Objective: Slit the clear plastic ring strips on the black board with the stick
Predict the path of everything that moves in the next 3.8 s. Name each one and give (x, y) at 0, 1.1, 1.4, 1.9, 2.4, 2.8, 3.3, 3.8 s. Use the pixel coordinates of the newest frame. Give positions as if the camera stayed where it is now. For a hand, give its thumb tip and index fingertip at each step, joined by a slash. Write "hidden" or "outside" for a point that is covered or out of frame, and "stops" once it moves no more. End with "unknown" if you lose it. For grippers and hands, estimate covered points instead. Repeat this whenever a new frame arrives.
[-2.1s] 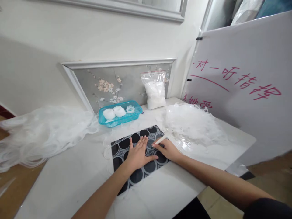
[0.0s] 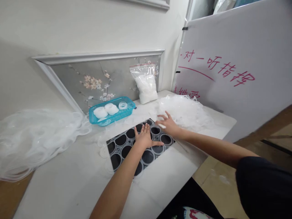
flat pale stick: (162, 126) (183, 133) (183, 133) (184, 138) (184, 111) (170, 140) (173, 142) (173, 166)
left hand: (162, 141)/(149, 125) (171, 146)/(164, 129) (171, 146)/(164, 129) (171, 147)/(164, 129) (172, 150)/(164, 129) (162, 157)/(158, 134) (161, 159)/(157, 135) (161, 160)/(158, 135)
right hand: (159, 125)/(155, 126) (170, 138)/(170, 145) (170, 139)/(170, 145) (171, 142)/(168, 143) (175, 113)/(170, 114) (162, 137)/(162, 143) (161, 148)/(162, 153) (163, 152)/(158, 155)

